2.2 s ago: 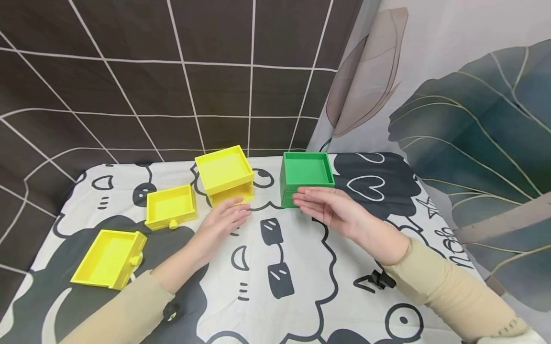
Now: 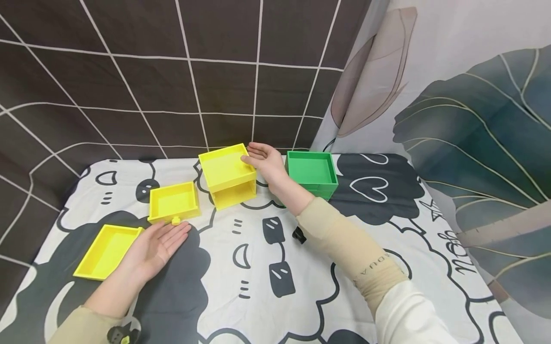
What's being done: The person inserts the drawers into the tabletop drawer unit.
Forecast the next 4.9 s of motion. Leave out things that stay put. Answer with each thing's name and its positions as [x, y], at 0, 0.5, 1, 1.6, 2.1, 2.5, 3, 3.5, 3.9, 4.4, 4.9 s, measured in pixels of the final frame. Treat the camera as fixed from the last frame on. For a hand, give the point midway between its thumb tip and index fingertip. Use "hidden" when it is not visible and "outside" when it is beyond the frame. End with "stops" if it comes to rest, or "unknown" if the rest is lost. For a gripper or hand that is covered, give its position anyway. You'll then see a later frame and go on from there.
yellow drawer with knob: [174, 203] [174, 203] [174, 203] [173, 203] [170, 205] [171, 210] [178, 219] [190, 222] [205, 222] [217, 221] [224, 217]
left hand: [172, 222] [182, 220] [183, 219] [181, 217] [176, 218] [176, 227] [182, 238] [197, 245] [212, 246] [226, 243] [233, 239]
right hand: [249, 150] [244, 151] [245, 151] [248, 158] [250, 162] stops

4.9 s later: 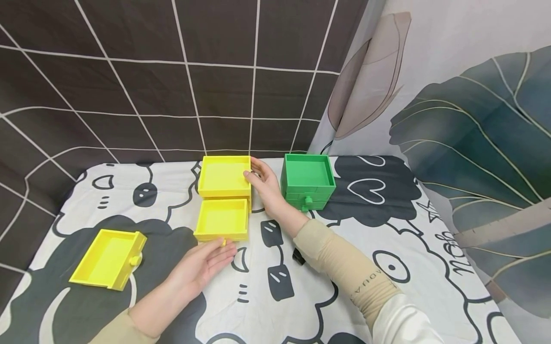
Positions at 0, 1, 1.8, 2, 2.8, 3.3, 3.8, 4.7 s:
yellow drawer with knob: [222, 220] [225, 214] [224, 210] [224, 208] [224, 206] [225, 205] [226, 202] [226, 199]
left hand: [231, 242] [234, 236] [233, 230] [232, 228] [231, 221] [236, 218] [238, 208] [238, 203]

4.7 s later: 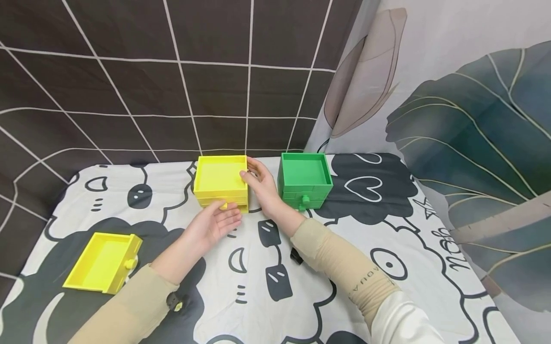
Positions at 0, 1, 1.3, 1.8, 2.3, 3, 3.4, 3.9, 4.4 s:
left hand: [235, 203] [216, 234] [206, 244] [182, 256] [163, 261] [140, 260] [135, 258] stops

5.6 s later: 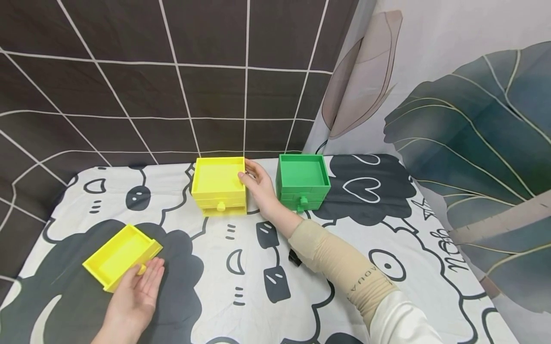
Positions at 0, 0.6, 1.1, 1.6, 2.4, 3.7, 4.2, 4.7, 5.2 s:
yellow drawer with knob: [122, 257] [147, 252] [166, 247] [187, 242] [215, 237] [222, 229] [222, 228] [223, 227] [221, 224]
left hand: [147, 261] [169, 259] [187, 258] [206, 256] [227, 257] [233, 248] [232, 248] [232, 246] [231, 241]

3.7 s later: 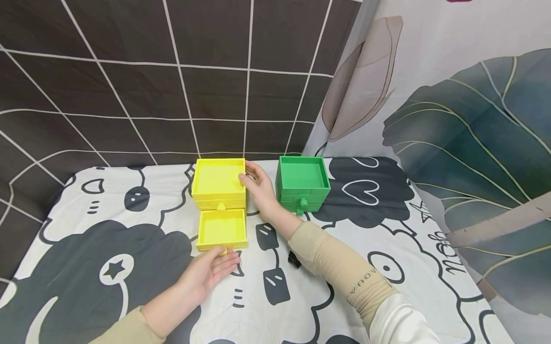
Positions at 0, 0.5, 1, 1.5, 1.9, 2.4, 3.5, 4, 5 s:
yellow drawer with knob: [222, 230] [222, 230] [223, 228] [221, 225] [222, 221] [222, 218] [222, 215] stops
left hand: [232, 250] [232, 250] [231, 247] [231, 243] [232, 236] [233, 229] [230, 218] [229, 213] [221, 219]

